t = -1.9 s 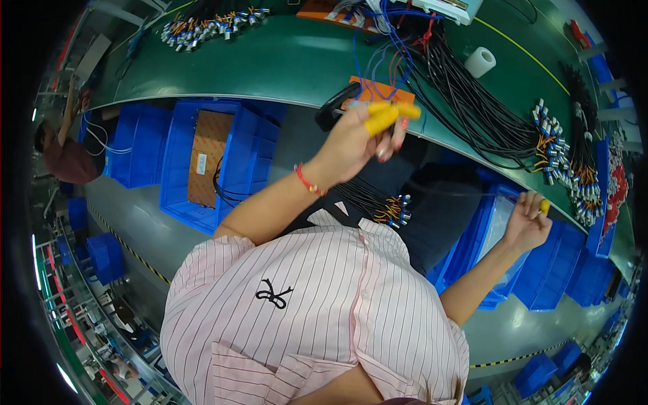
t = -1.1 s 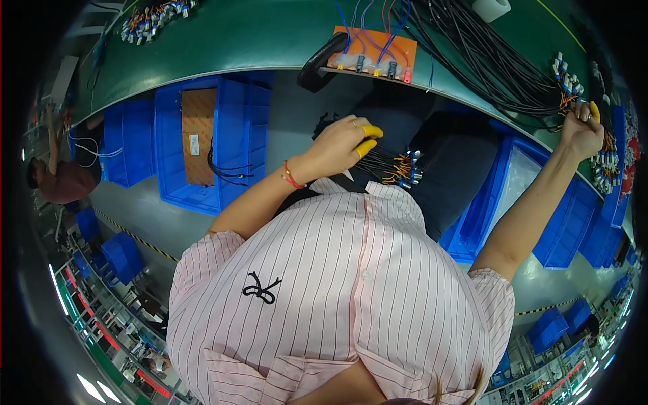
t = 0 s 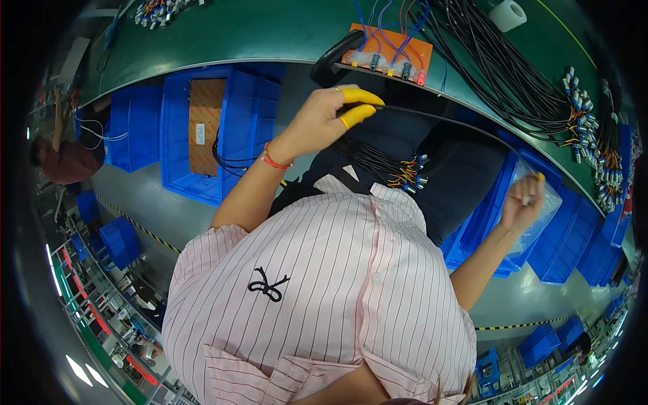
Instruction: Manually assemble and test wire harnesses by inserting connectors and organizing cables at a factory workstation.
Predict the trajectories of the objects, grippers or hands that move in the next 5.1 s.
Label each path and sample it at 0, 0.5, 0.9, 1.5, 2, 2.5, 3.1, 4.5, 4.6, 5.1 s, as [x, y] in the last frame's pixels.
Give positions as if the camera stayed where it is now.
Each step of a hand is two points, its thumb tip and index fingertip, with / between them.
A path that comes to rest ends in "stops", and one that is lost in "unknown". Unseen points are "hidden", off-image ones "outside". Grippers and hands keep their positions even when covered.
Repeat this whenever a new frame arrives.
black cable with metal connector: [446, 119] [448, 135] [414, 182] [418, 189] [417, 190] [421, 191] [428, 216] [495, 91] [496, 92] hidden
left hand: [370, 113]/[378, 104] [366, 91]/[388, 84] [377, 95]/[396, 95] [378, 88]/[397, 93] [379, 92]/[389, 90] [381, 78]/[397, 85] [404, 133]/[409, 152] [392, 164]/[398, 161] [395, 164]/[401, 161] [421, 145]/[423, 140]
right hand: [539, 186]/[535, 174] [540, 194]/[536, 187] [529, 183]/[526, 181] [526, 175]/[519, 167] [523, 169]/[516, 163] [523, 174]/[519, 175] [533, 188]/[529, 190] [595, 119]/[590, 100] [592, 112]/[587, 95] [443, 151]/[441, 137]

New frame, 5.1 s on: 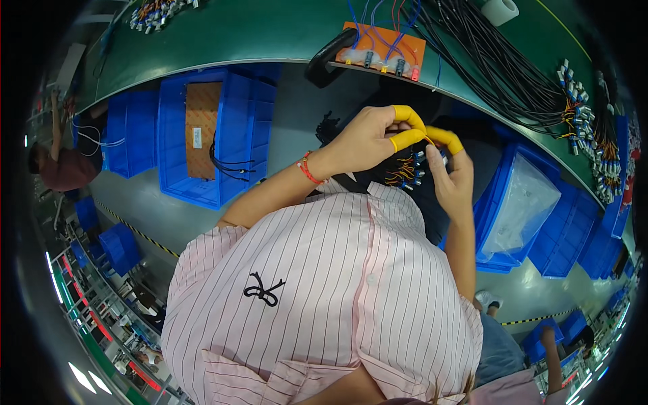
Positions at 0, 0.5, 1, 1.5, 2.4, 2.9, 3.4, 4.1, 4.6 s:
black cable with metal connector: [380, 132] [443, 126] [443, 163] [419, 165] [417, 166] [422, 161] [423, 161] [495, 107] [490, 103]
left hand: [417, 141]/[419, 136] [382, 108]/[388, 99] [386, 95]/[411, 91] [377, 90]/[396, 92] [376, 76]/[381, 83] [374, 71]/[396, 82] [384, 74]/[394, 90] [432, 43]/[434, 22] [376, 150]/[382, 139]
right hand: [439, 146]/[437, 132] [561, 198]/[560, 188] [535, 200]/[533, 196] [524, 175]/[518, 172] [522, 174]/[517, 161] [523, 186]/[521, 183] [526, 175]/[522, 174] [594, 179]/[596, 169] [603, 143]/[600, 124]

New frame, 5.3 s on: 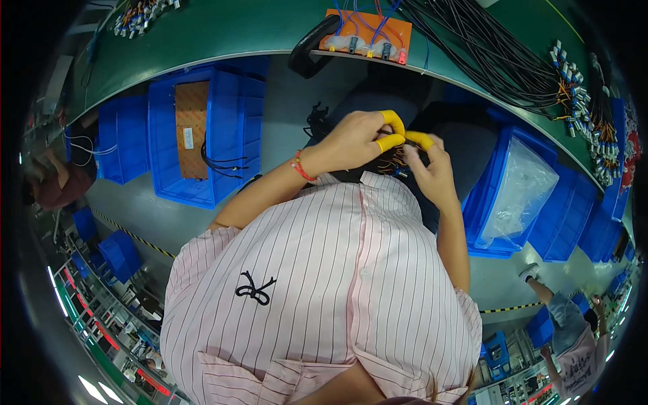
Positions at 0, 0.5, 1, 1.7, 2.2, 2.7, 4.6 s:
black cable with metal connector: [364, 140] [437, 109] [424, 114] [417, 160] [409, 157] [409, 154] [430, 172]
left hand: [395, 139]/[396, 131] [356, 95]/[363, 85] [353, 91]/[352, 81] [374, 98]/[391, 96] [368, 87]/[386, 91] [371, 75]/[380, 79] [399, 109]/[405, 125]
right hand: [414, 148]/[414, 133] [558, 188]/[554, 180] [526, 167]/[520, 158] [520, 163]/[514, 154] [509, 150]/[502, 143] [509, 148]/[500, 136] [521, 166]/[518, 163]

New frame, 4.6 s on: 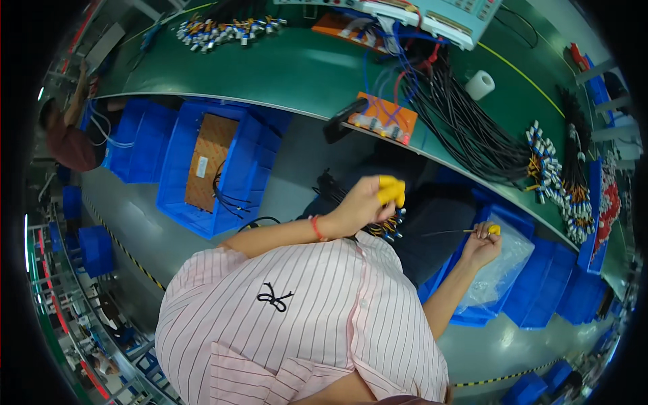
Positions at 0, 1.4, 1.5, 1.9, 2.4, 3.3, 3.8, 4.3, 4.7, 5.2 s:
black cable with metal connector: [415, 235] [470, 132] [477, 136] hidden hidden hidden hidden hidden hidden hidden
black cable with metal connector: hidden hidden hidden [377, 200] [442, 196] [400, 211] [400, 219] [398, 214] [399, 215] [402, 219]
left hand: [398, 178]/[400, 192] [372, 217]/[376, 213] [372, 215]/[376, 212] [380, 200]/[382, 197] [355, 168]/[360, 162] [365, 150]/[380, 142] [377, 157]/[391, 161] [373, 151]/[383, 155] [374, 151]/[385, 152] [375, 144]/[388, 147]
right hand: [495, 234]/[492, 231] [557, 151]/[554, 147] [553, 151]/[559, 153] [403, 198]/[401, 191] [518, 229]/[512, 221] [492, 222]/[488, 219] [495, 225]/[493, 224] [493, 220]/[491, 216] stops

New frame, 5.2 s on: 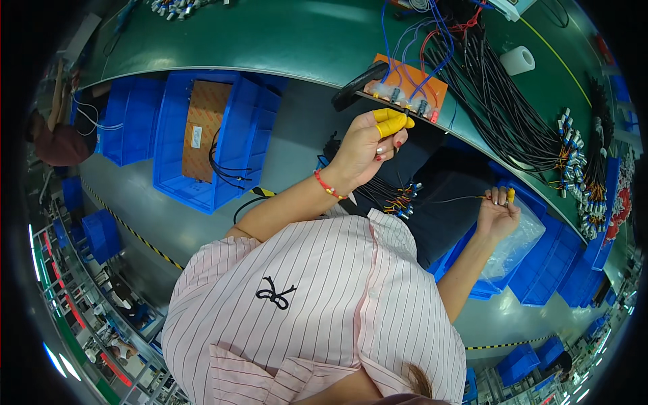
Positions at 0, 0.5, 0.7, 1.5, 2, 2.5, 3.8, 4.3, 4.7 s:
black cable with metal connector: [420, 200] [426, 198] [429, 204] [493, 139] [491, 139] hidden hidden hidden hidden
black cable with metal connector: hidden hidden hidden hidden hidden hidden [389, 217] [393, 212] [382, 199]
left hand: [395, 117]/[410, 121] [404, 113]/[415, 127] [411, 141]/[417, 158] [448, 155]/[460, 142] [385, 192]/[392, 182] [388, 190]/[394, 185] [357, 203]/[363, 202] [353, 196]/[358, 195] [354, 192]/[358, 189]
right hand: [512, 203]/[510, 197] [517, 215]/[515, 214] [519, 221]/[517, 220] [585, 219]/[585, 209] [595, 175]/[593, 161] [467, 174]/[469, 159] [463, 188]/[463, 177] [604, 231]/[610, 221] unknown

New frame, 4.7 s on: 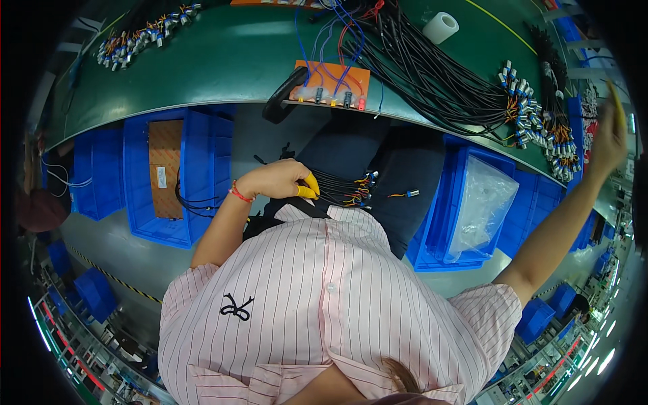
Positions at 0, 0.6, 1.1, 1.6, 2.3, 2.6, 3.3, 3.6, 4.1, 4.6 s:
black cable with metal connector: [339, 196] [341, 195] [329, 182] [395, 148] [378, 205] [357, 206] [355, 208] [355, 202] [364, 200] [440, 126]
left hand: [310, 196]/[314, 192] [317, 197]/[321, 193] [355, 179]/[359, 171] [326, 141]/[334, 131] [318, 133]/[345, 126] [321, 125]/[340, 127] [324, 112]/[339, 114] [326, 106]/[341, 113] [340, 119]/[351, 135] [378, 47]/[392, 40]
right hand: [605, 104]/[607, 95] [433, 87]/[448, 70] [397, 147]/[390, 135] [497, 197]/[492, 191] [469, 179]/[464, 176] [445, 166]/[439, 167] [443, 160]/[431, 152] [446, 163]/[437, 157] [460, 173]/[454, 168] [538, 177]/[540, 164]

